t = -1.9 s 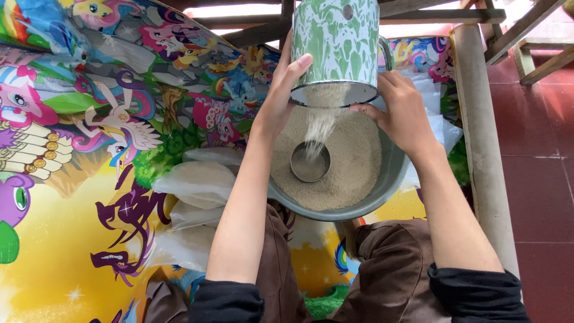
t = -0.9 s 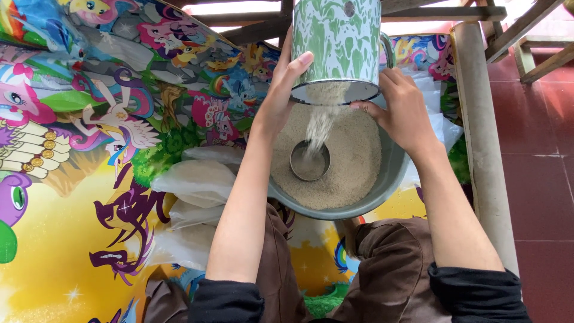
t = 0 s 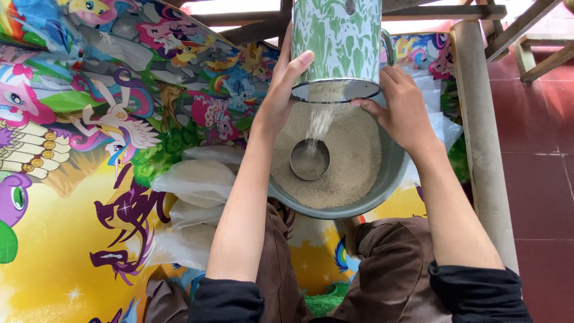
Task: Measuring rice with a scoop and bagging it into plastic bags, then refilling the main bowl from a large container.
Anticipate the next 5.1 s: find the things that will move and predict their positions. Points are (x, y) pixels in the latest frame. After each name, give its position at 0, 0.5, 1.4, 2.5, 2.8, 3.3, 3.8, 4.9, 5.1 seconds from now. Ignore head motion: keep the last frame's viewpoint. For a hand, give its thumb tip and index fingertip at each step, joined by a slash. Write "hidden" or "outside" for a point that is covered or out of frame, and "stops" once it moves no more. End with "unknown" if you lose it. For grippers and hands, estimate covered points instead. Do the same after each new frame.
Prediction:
green and white marbled enamel mug: (336, 46) (337, 46) (338, 44) (339, 44) (339, 44) (340, 44) (340, 45) (342, 50) (343, 56)
left hand: (312, 60)/(297, 20) (312, 61)/(296, 18) (313, 61)/(297, 16) (314, 63)/(298, 15) (314, 63)/(298, 16) (317, 64)/(297, 14) (316, 65)/(298, 14) (316, 75)/(299, 17) (319, 76)/(301, 19)
right hand: (354, 104)/(372, 83) (353, 104)/(370, 80) (354, 103)/(374, 84) (353, 102)/(374, 85) (353, 102)/(374, 84) (354, 101)/(370, 79) (355, 100)/(367, 74) (366, 100)/(372, 75) (372, 94)/(374, 78)

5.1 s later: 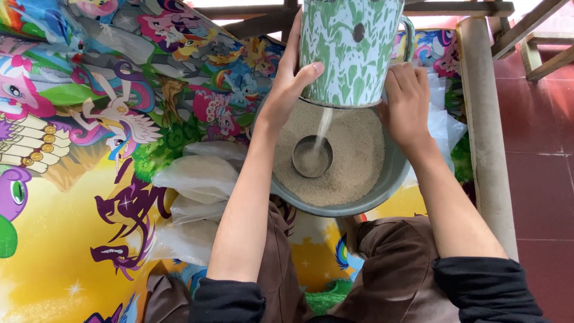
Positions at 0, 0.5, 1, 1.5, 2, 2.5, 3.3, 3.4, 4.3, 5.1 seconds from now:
green and white marbled enamel mug: (348, 52) (337, 72) (353, 122) (360, 142) (369, 150) (376, 116) (375, 95) (376, 85) (327, 69) (331, 56)
left hand: (323, 72)/(305, 13) (312, 75)/(294, 39) (301, 104)/(291, 93) (304, 109)/(295, 100) (306, 113)/(298, 103) (316, 109)/(308, 103) (312, 102)/(312, 96) (312, 100)/(314, 95) (288, 44)/(304, 63) (314, 58)/(309, 55)
right hand: (376, 91)/(379, 75) (367, 96)/(369, 101) (366, 137)/(367, 140) (357, 156)/(359, 156) (379, 148)/(386, 141) (399, 115)/(404, 122) (388, 105)/(390, 111) (387, 102)/(392, 108) (351, 98)/(362, 102) (350, 103)/(365, 92)

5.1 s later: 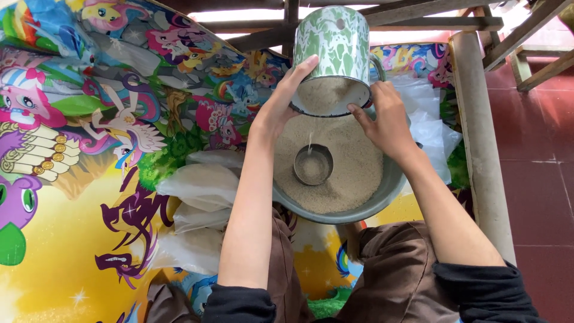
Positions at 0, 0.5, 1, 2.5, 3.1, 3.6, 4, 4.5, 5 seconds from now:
green and white marbled enamel mug: (331, 62) (333, 58) (334, 58) (338, 55) (340, 53) (344, 52) stops
left hand: (316, 63)/(310, 61) (318, 65)/(312, 57) (318, 65)/(312, 53) (324, 67)/(309, 40) (325, 67)/(309, 39) (330, 69)/(317, 40) (333, 69)/(319, 39) stops
right hand: (350, 107)/(364, 96) (351, 104)/(367, 91) (352, 104)/(368, 90) (355, 102)/(369, 87) (355, 101)/(370, 85) (358, 100)/(373, 85) (360, 99)/(377, 84) (361, 99)/(375, 80) (360, 99)/(373, 77)

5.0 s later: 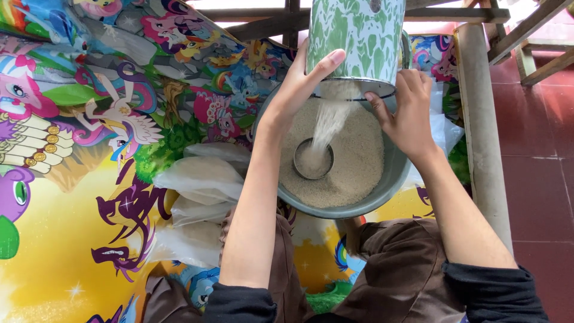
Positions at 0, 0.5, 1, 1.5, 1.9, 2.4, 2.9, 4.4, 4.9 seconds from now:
green and white marbled enamel mug: (355, 45) (354, 45) (354, 46) (354, 46) (360, 47) (359, 47) (355, 47) (359, 71) (361, 104)
left hand: (340, 62)/(329, 30) (337, 63)/(324, 29) (335, 64)/(322, 28) (337, 69)/(325, 29) (343, 71)/(331, 31) (343, 71)/(330, 30) (339, 73)/(327, 26) (338, 104)/(327, 37) (344, 116)/(337, 92)
right hand: (367, 95)/(381, 72) (366, 95)/(380, 72) (366, 96)/(379, 77) (367, 96)/(380, 77) (371, 95)/(384, 78) (369, 94)/(383, 77) (366, 97)/(381, 78) (380, 109)/(382, 95) (376, 124)/(376, 126)

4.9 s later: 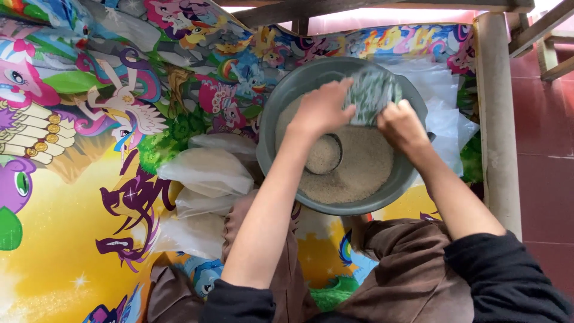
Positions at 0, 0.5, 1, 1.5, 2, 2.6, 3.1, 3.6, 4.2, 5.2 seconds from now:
green and white marbled enamel mug: (371, 96) (366, 136) (363, 149) (381, 140) (386, 83) (354, 75) (345, 68) (341, 59) (343, 54) (346, 51)
left hand: (354, 109)/(348, 82) (336, 120)/(322, 108) (329, 119)/(316, 109) (329, 116)/(316, 104) (324, 81)/(310, 92) (320, 45)/(326, 61) (318, 41)/(318, 43) (324, 49)/(310, 44) (327, 53)/(316, 28) (332, 59)/(317, 21)
right hand: (386, 118)/(386, 119) (370, 153)/(372, 153) (375, 156)/(379, 147) (402, 132)/(411, 140) (411, 98)/(411, 102) (388, 104)/(380, 98) (373, 103)/(380, 99) (366, 103)/(378, 99) (367, 99)/(383, 99) (368, 98)/(381, 90)

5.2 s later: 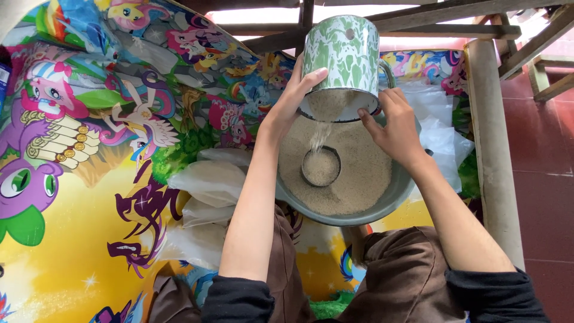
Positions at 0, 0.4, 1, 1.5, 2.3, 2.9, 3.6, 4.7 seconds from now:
green and white marbled enamel mug: (340, 69) (340, 68) (342, 68) (343, 67) (353, 65) (360, 64) (354, 58) (361, 61)
left hand: (326, 75)/(314, 44) (327, 76)/(314, 43) (327, 77)/(315, 44) (329, 77)/(315, 42) (340, 76)/(316, 44) (349, 76)/(331, 39) (339, 72)/(319, 36) (347, 76)/(329, 37)
right hand: (361, 111)/(372, 103) (362, 111)/(373, 104) (363, 111)/(373, 105) (364, 110)/(376, 103) (373, 110)/(386, 105) (377, 109)/(392, 102) (367, 106)/(383, 99) (371, 112)/(392, 102)

